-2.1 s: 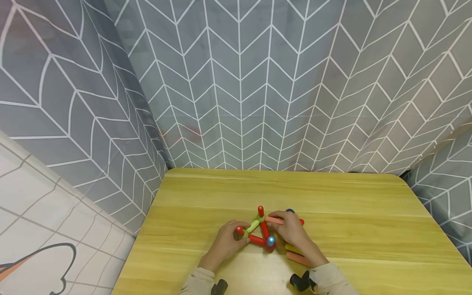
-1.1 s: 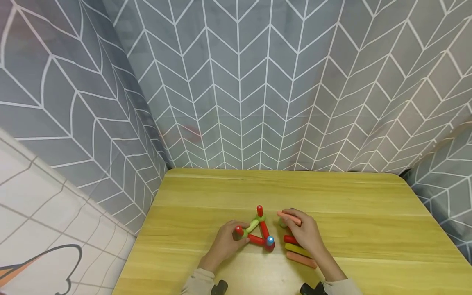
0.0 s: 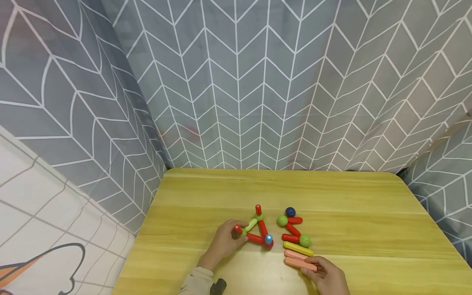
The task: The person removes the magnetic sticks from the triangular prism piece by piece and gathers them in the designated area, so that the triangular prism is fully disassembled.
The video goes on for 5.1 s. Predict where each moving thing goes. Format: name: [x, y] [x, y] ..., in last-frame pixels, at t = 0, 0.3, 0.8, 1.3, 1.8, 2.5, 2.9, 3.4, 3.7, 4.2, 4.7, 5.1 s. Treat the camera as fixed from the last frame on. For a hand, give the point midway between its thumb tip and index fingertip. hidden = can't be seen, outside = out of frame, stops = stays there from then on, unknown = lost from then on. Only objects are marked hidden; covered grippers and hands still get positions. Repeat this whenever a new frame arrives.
pink magnetic stick: [300, 264] [300, 260] [297, 254] hidden hidden hidden hidden hidden hidden [296, 252] stops
blue magnetic stick: [268, 239] [268, 239] [268, 239] [271, 238] [275, 236] [280, 241] [280, 242] [281, 242] [295, 243] [303, 254] [301, 263] [301, 262]
right hand: [302, 268] [301, 265] [301, 257] [266, 240] [267, 240] [270, 244] [270, 245] [272, 244] [284, 242] [298, 253] [300, 265] [300, 266]

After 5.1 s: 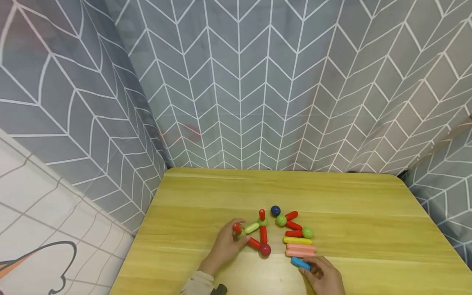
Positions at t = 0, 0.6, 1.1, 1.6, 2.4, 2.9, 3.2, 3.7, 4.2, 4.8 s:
red magnetic stick: [262, 215] [264, 222] [267, 234] [271, 233] [277, 241] [279, 241] [278, 242] [280, 242] [303, 242] [307, 261]
red magnetic stick: [254, 243] [250, 247] [246, 255] [246, 255] [246, 254] [247, 254] [247, 254] [248, 255] [247, 253] [254, 247]
light green magnetic stick: [252, 228] [252, 232] [252, 239] [253, 238] [253, 238] [253, 237] [253, 237] [254, 238] [253, 239] [253, 233]
magnetic stick and ball assembly: [256, 234] [255, 240] [252, 247] [252, 247] [252, 248] [253, 247] [252, 247] [254, 248] [253, 248] [257, 239]
right hand: [300, 267] [303, 255] [270, 234] [268, 234] [267, 243] [269, 243] [269, 243] [271, 242] [293, 241] [305, 262]

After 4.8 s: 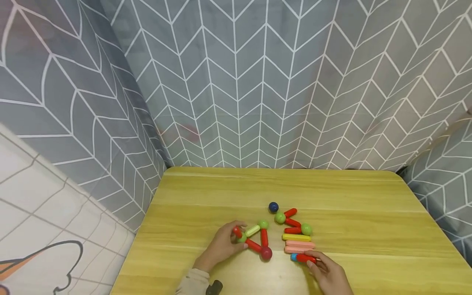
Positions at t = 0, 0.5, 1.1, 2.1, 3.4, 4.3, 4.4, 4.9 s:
red magnetic stick: [237, 233] [237, 237] [242, 241] [255, 237] [269, 243] [272, 242] [276, 241] [299, 256]
green magnetic ball: [241, 238] [240, 241] [245, 245] [252, 244] [256, 242] stops
red magnetic stick: [253, 245] [253, 239] [255, 236] [249, 226] [248, 229] stops
light green magnetic stick: [252, 231] [246, 228] [244, 227] [243, 239] stops
magnetic stick and ball assembly: [257, 238] [252, 231] [252, 229] [244, 230] stops
right hand: [304, 260] [305, 267] [304, 266] [250, 242] [259, 244] [262, 244] [265, 244] [291, 256]

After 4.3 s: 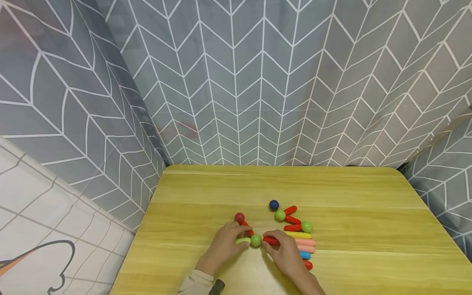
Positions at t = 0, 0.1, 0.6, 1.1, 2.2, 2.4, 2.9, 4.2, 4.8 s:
red magnetic stick: [271, 240] [275, 239] [299, 254] [303, 266] [301, 263] [300, 262] hidden [303, 262] [303, 262]
left hand: [249, 238] [249, 238] [249, 238] [249, 238] [243, 244] [242, 244] [241, 247] stops
right hand: [261, 242] [265, 242] [291, 254] [304, 268] [304, 266] [305, 263] [274, 248] [251, 245] [257, 236]

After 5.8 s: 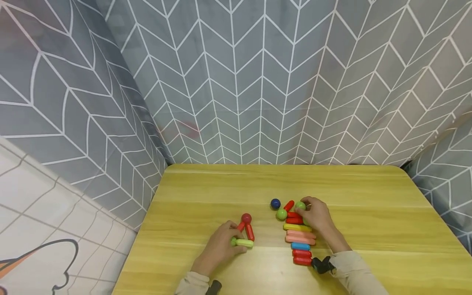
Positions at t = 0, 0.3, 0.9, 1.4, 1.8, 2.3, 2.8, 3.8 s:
red magnetic stick: [250, 232] [250, 233] [250, 235] [251, 237] [260, 234] [261, 236] [262, 236] [298, 250]
light green magnetic stick: [245, 243] [247, 244] [244, 247] [243, 252] [240, 255] [239, 256] [240, 256] [246, 250]
left hand: [244, 248] [244, 243] [241, 238] [241, 233] [241, 235] [241, 236] [241, 237] [235, 230]
right hand: [297, 207] [297, 208] [255, 232] [248, 240] [254, 235] [252, 235] [252, 236] [290, 249]

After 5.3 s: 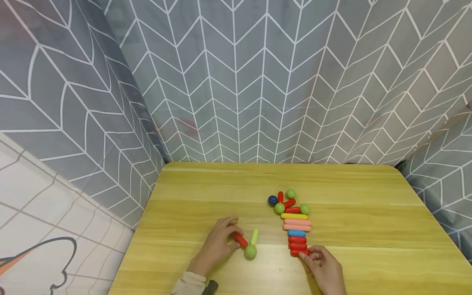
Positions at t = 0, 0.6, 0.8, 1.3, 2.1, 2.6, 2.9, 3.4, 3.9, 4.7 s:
light green magnetic stick: [254, 237] [253, 236] [253, 236] [253, 239] [260, 243] [261, 244] [262, 244] [264, 242] [268, 241] [305, 258]
left hand: [239, 242] [242, 244] [245, 248] [248, 252] [247, 248] [247, 245] [247, 245] [246, 244] [245, 241] [243, 239]
right hand: [303, 253] [283, 241] [261, 243] [252, 243] [254, 247] [253, 247] [254, 247] [253, 244] [259, 242] [300, 258]

